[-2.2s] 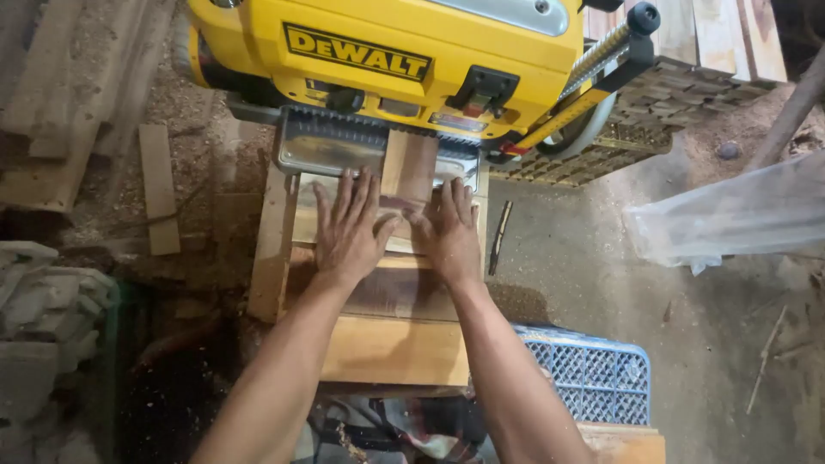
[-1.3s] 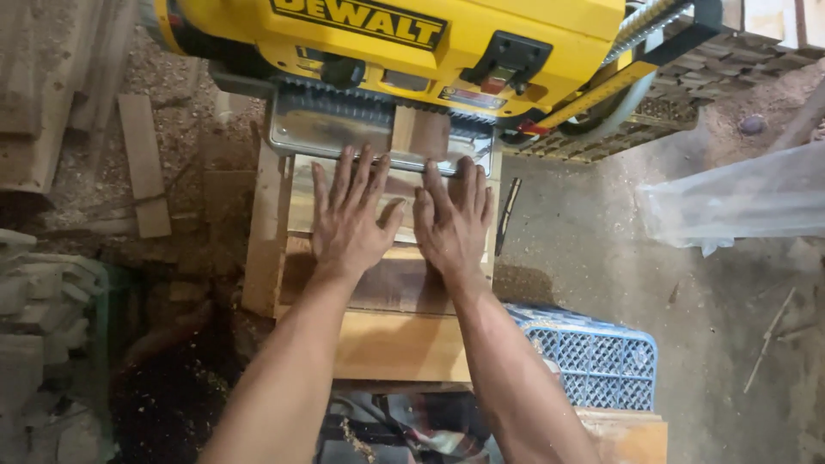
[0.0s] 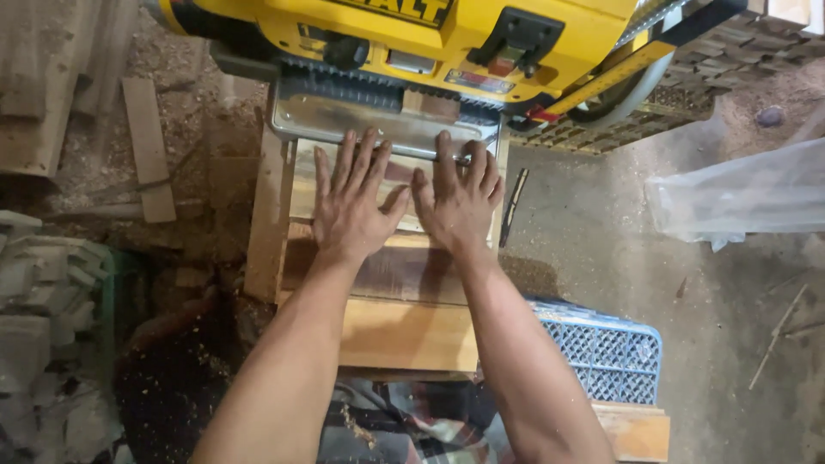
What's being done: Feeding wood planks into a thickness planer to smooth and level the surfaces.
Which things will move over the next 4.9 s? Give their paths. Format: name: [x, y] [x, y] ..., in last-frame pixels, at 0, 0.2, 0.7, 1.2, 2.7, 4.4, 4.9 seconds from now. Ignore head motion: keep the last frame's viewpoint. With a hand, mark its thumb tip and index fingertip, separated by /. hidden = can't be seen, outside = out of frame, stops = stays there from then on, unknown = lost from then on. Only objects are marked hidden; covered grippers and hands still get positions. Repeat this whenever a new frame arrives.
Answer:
orange-brown wooden plank: [630, 433] [630, 433] [630, 433] [630, 433] [630, 433] [677, 454] [683, 454]
left hand: [410, 187]/[390, 139] [410, 186]/[388, 138] [409, 188]/[389, 141] [410, 189]/[389, 140] [408, 187]/[388, 140] [619, 447]/[607, 415] [625, 450]/[598, 417]
right hand: [419, 175]/[443, 135] [419, 177]/[444, 139] [427, 152]/[437, 107] [425, 212]/[455, 168] [424, 209]/[461, 162] [535, 427]/[554, 412] [550, 436]/[565, 439]

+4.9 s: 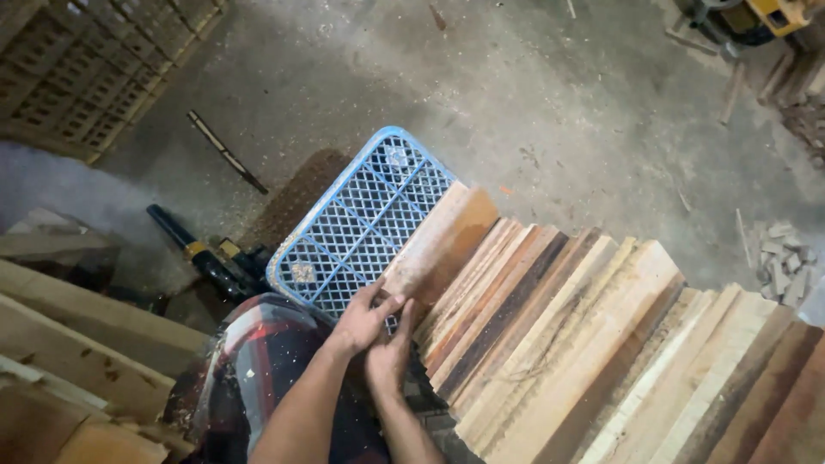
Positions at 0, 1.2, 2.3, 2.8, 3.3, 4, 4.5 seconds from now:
orange-brown wooden plank: [438, 247] [328, 284] outside outside outside outside outside
left hand: [403, 299]/[387, 280] [329, 325]/[311, 287] outside outside outside outside outside
right hand: [394, 322]/[411, 304] [365, 315]/[379, 282] outside outside outside outside outside

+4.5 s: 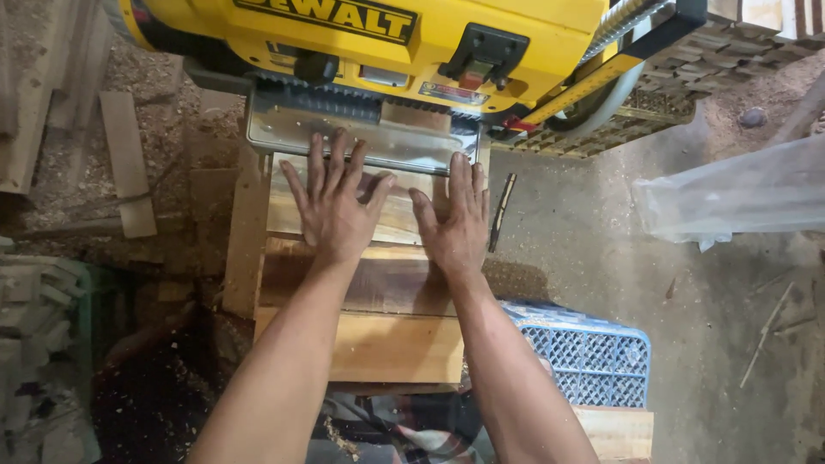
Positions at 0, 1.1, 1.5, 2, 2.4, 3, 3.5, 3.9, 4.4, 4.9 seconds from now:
left hand: [396, 173]/[365, 141] [396, 179]/[366, 135] [398, 177]/[364, 133] [400, 178]/[353, 131] [402, 179]/[351, 129] [391, 210]/[372, 156] [388, 309]/[368, 261] [467, 338]/[425, 284] [594, 450]/[577, 424] [599, 457]/[581, 417]
right hand: [411, 193]/[456, 153] [413, 195]/[441, 160] [413, 195]/[442, 159] [411, 194]/[453, 154] [412, 194]/[453, 155] [419, 210]/[438, 167] [420, 318]/[435, 269] [503, 381]/[524, 348] [539, 436]/[549, 438] [526, 440]/[556, 458]

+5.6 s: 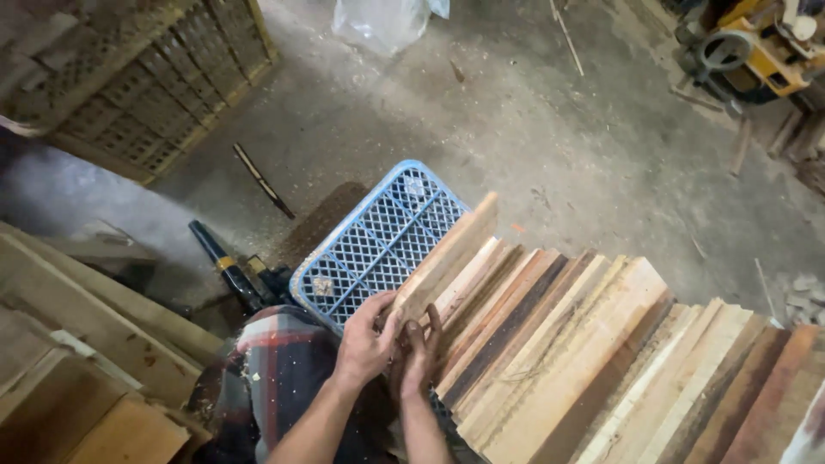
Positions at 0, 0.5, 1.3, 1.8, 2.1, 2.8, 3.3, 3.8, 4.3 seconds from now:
pale yellow wooden plank: [446, 260] [397, 287] outside outside outside outside outside stops
left hand: [397, 308]/[390, 286] [373, 295]/[367, 282] outside/[60, 459] outside outside outside outside outside outside
right hand: [410, 319]/[428, 301] [426, 304]/[426, 297] [148, 409]/[149, 368] outside/[29, 449] outside outside outside outside outside

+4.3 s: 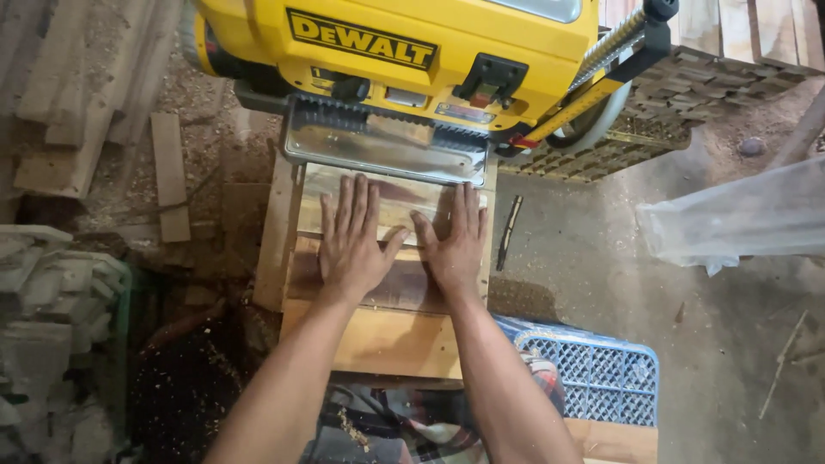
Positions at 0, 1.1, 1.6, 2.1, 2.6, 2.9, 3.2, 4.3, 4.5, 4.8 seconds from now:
left hand: [409, 229]/[376, 184] [413, 229]/[385, 176] [412, 229]/[387, 181] [411, 228]/[385, 179] [412, 228]/[384, 176] [411, 228]/[384, 176] [411, 228]/[383, 177] [490, 279]/[448, 225] [565, 357]/[544, 317] [584, 447]/[583, 419]
right hand: [410, 218]/[461, 183] [412, 214]/[446, 182] [412, 212]/[442, 184] [412, 213]/[448, 180] [414, 212]/[446, 181] [414, 212]/[452, 180] [413, 212]/[446, 182] [536, 354]/[553, 334] [590, 409]/[597, 404] [550, 436]/[557, 440]

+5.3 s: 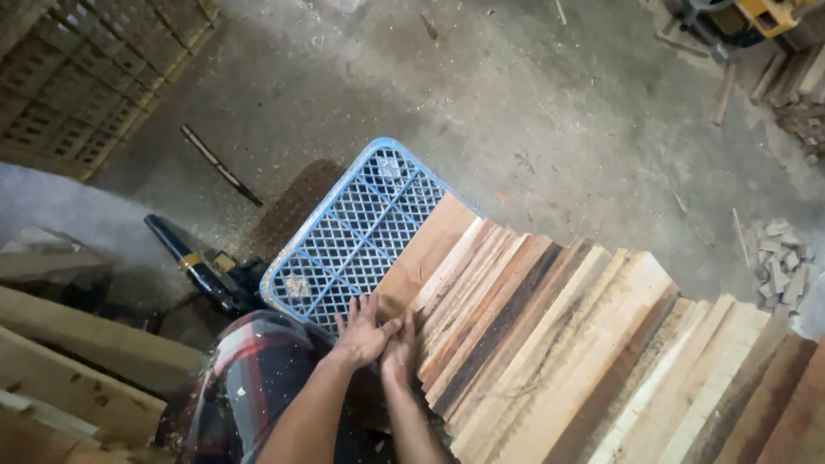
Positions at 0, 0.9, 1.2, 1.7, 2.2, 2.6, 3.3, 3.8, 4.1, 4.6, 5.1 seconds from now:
tan plank with a pale edge stripe: [424, 258] [402, 287] [380, 307] [268, 314] outside outside outside outside outside stops
left hand: [399, 321]/[375, 294] [371, 304]/[367, 284] [368, 307]/[367, 293] [281, 388]/[266, 334] outside outside outside outside outside outside outside
right hand: [416, 317]/[404, 311] [427, 338]/[440, 306] [437, 332]/[429, 308] [344, 360]/[351, 314] [185, 434]/[183, 379] outside outside outside outside outside outside

